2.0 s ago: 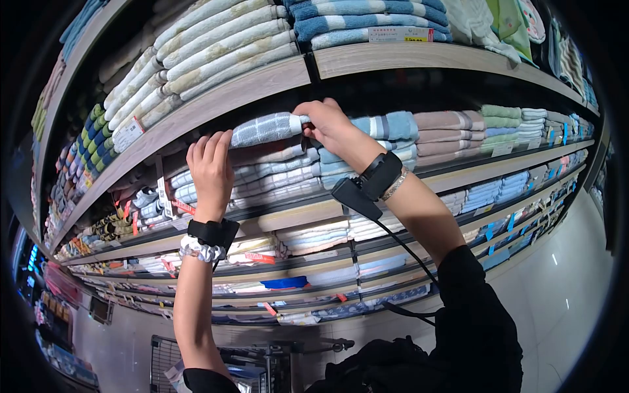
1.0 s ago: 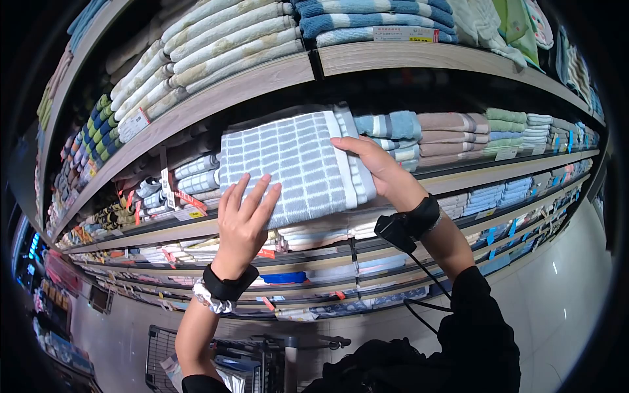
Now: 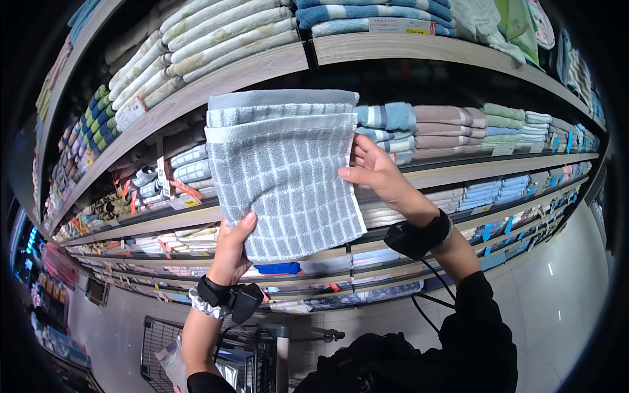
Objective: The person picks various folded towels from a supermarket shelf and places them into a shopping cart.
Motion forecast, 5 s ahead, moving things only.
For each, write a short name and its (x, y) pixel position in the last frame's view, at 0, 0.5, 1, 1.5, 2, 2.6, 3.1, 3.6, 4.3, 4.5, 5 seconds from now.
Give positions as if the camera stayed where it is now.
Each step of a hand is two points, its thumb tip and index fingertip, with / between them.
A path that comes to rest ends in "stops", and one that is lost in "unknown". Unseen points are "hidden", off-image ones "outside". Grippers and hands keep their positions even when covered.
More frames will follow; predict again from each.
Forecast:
grey-blue checked towel: (285, 177) (278, 166) (259, 170) (251, 173) (234, 179) (221, 205) (248, 232) (255, 252) (291, 261) (307, 266) (333, 284)
left hand: (251, 213)/(254, 197) (224, 182)/(215, 167) (245, 225)/(222, 179) (186, 196)/(199, 181) (173, 203)/(195, 184) (174, 231)/(191, 214) (213, 242)/(211, 227) (214, 284)/(223, 270) (262, 264)/(281, 258) (270, 251)/(287, 248) (294, 269)/(313, 273)
right hand: (343, 174)/(337, 135) (325, 148)/(318, 115) (288, 148)/(286, 122) (299, 146)/(299, 121) (302, 156)/(306, 136) (289, 192)/(282, 183) (307, 229)/(299, 202) (336, 261)/(324, 234) (340, 256)/(335, 224) (355, 239)/(344, 234) (361, 260)/(349, 268)

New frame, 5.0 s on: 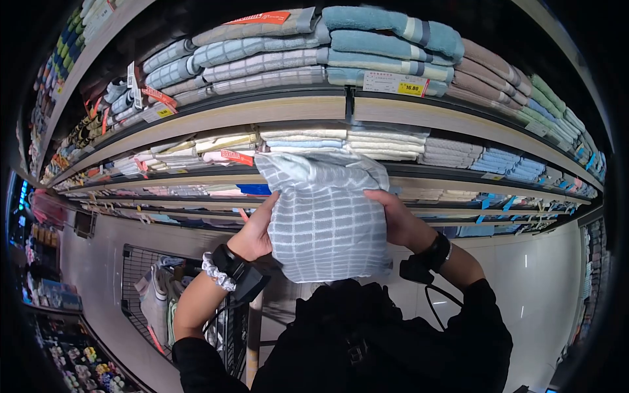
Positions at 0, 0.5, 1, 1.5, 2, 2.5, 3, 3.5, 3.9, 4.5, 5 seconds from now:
grey-blue checked towel: (326, 218) (319, 200) (296, 204) (289, 201) (293, 197) (296, 198) (295, 192) (307, 203) (320, 202) stops
left hand: (280, 193)/(302, 200) (270, 210)/(285, 202) (256, 212)/(271, 196) (245, 201)/(267, 190) (245, 198)/(268, 187) (273, 200)/(286, 188) (256, 201)/(268, 184) (275, 212)/(287, 201) (295, 220)/(306, 205) (290, 191)/(310, 191) (297, 197)/(311, 191)
right hand: (367, 194)/(349, 202) (367, 217)/(354, 206) (358, 188)/(342, 191) (336, 193)/(324, 162) (346, 175)/(328, 163) (307, 205)/(325, 142) (331, 187)/(333, 155) (344, 188)/(328, 164) (352, 173)/(336, 166) (347, 208)/(330, 195) (352, 200)/(333, 187)

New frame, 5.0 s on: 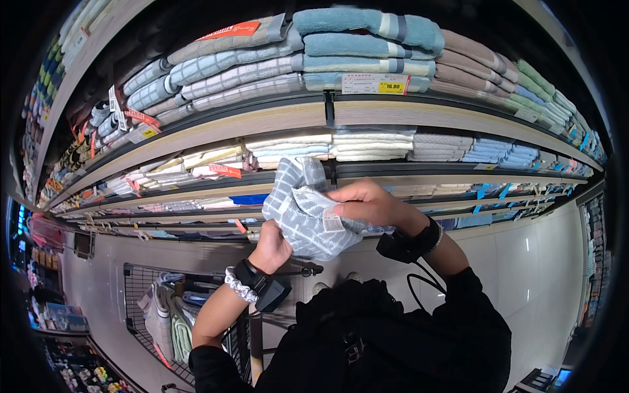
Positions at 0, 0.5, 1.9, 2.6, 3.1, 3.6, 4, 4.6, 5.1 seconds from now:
grey-blue checked towel: (307, 211) (318, 214) (310, 219) (306, 205) (306, 193) (306, 187) (303, 183) (299, 192) (289, 219)
left hand: (285, 209)/(300, 202) (271, 222)/(290, 204) (263, 199)/(279, 194) (267, 218)/(260, 181) (262, 202)/(259, 177) (257, 172)/(257, 158) (245, 148)/(251, 137) (232, 159)/(243, 140) (230, 198)/(249, 180)
right hand: (338, 213)/(318, 200) (370, 177)/(352, 174) (353, 199)/(345, 177) (354, 195)/(354, 152) (350, 177)/(345, 145) (354, 148)/(352, 123) (358, 138)/(357, 120) (354, 159)/(346, 117) (329, 164)/(312, 117)

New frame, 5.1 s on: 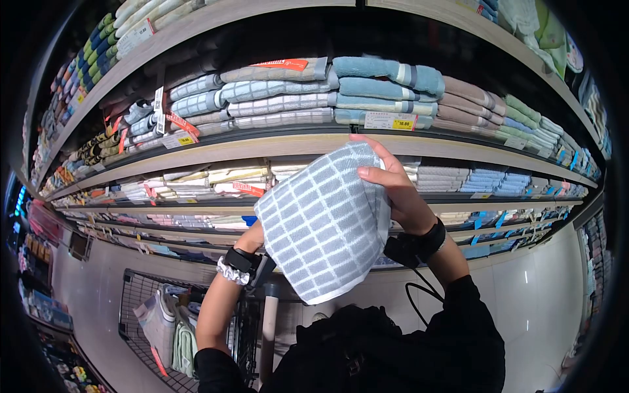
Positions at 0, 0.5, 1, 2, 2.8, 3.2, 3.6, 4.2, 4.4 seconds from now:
grey-blue checked towel: (322, 221) (320, 210) (314, 211) (243, 230) (160, 297) (148, 332) (140, 352) (119, 341) (145, 343)
left hand: (267, 204)/(282, 193) (268, 191)/(296, 192) (250, 190)/(288, 184) (192, 226)/(211, 210) (137, 313)/(142, 306) (133, 349)/(134, 342) (125, 368)/(130, 363) (122, 361)/(125, 354) (145, 360)/(149, 355)
right hand: (366, 170)/(352, 139) (365, 179)/(356, 149) (351, 185)/(360, 151) (292, 199)/(274, 204) (155, 275)/(154, 270) (146, 314)/(154, 305) (129, 336)/(134, 326) (115, 326)/(115, 312) (128, 304)/(129, 297)

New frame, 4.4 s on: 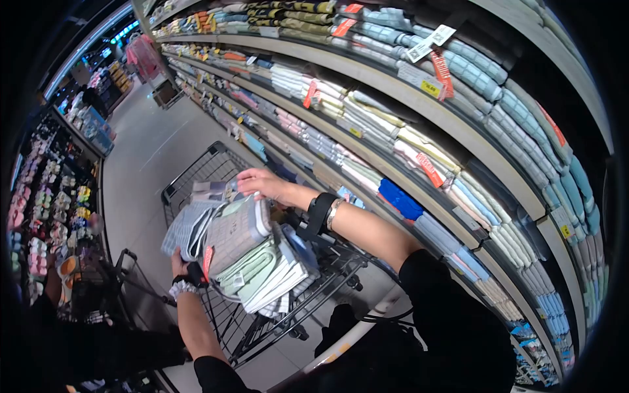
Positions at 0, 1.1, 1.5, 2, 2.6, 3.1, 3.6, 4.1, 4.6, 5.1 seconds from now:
left hand: (177, 245)/(187, 242) (383, 85)/(386, 75) (481, 148)/(488, 138) (433, 286)/(435, 267) (399, 292)/(416, 275) (393, 284)/(410, 269) (354, 261)/(378, 245) (410, 205)/(425, 194) (493, 192)/(493, 188) (517, 197)/(516, 203)
right hand: (237, 187)/(235, 179) (532, 142)/(524, 129) (553, 140)/(553, 129) (442, 271)/(439, 260) (409, 281)/(402, 275) (404, 272)/(403, 263) (366, 246)/(367, 238) (438, 222)/(434, 231) (538, 226)/(531, 227) (544, 219)/(540, 216)

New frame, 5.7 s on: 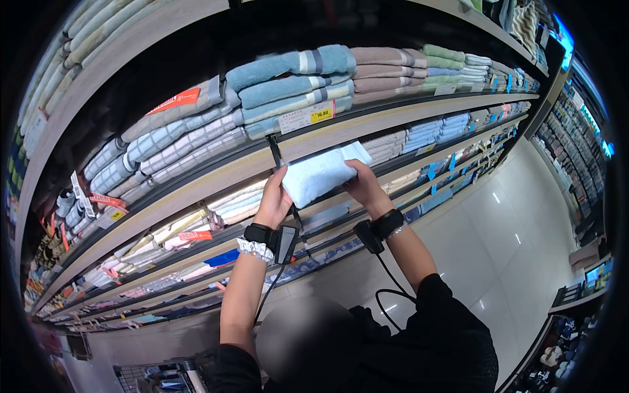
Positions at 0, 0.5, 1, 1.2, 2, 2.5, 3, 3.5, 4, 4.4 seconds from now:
light blue towel: (322, 173) (332, 204) (336, 245) (338, 249) (313, 236) (303, 241) (303, 249) (304, 249) (303, 254) (286, 253)
left hand: (284, 168)/(294, 164) (284, 206)/(297, 199) (312, 260)/(320, 238) (323, 273)/(328, 245) (301, 257)/(303, 236) (292, 256)/(290, 237) (288, 253)/(283, 234) (280, 256)/(279, 232) (277, 260)/(277, 240) (257, 262)/(252, 237)
right hand: (348, 162)/(342, 157) (370, 207)/(359, 193) (365, 234)/(355, 220) (363, 234)/(353, 223) (324, 227)/(326, 224) (312, 238)/(318, 242) (317, 225)/(326, 224) (327, 229)/(322, 221) (325, 234)/(318, 228) (307, 223)/(296, 225)

